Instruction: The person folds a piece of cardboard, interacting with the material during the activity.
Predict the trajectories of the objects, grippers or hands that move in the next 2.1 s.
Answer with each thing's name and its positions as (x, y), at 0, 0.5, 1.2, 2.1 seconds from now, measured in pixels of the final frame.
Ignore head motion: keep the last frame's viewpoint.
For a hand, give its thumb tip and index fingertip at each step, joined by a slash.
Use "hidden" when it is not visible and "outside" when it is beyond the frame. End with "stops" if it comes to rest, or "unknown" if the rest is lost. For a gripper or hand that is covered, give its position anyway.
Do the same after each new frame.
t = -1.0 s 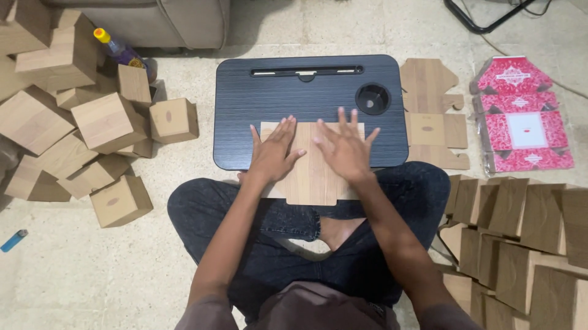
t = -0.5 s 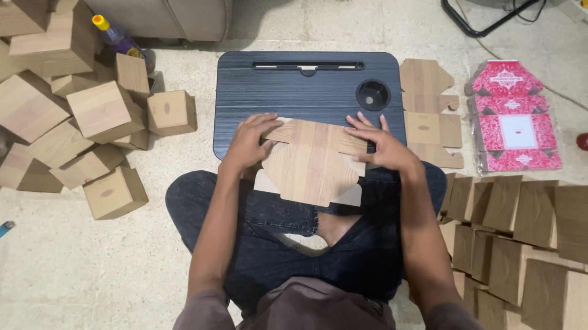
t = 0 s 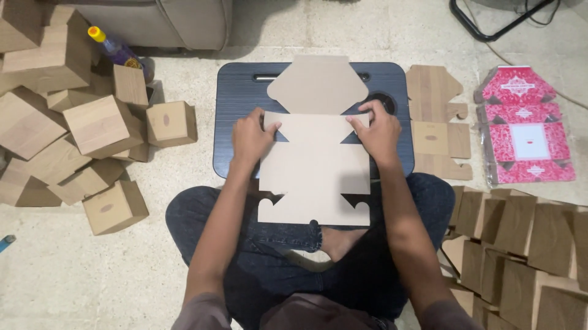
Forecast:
wood-patterned die-cut cardboard box blank: (315, 147) (315, 147) (311, 131) (314, 127)
left hand: (278, 125)/(267, 122) (290, 157)/(292, 140) (300, 190)/(308, 179) (314, 175)/(306, 157)
right hand: (350, 120)/(360, 113) (353, 133)/(363, 114) (324, 184)/(314, 172) (326, 171)/(344, 148)

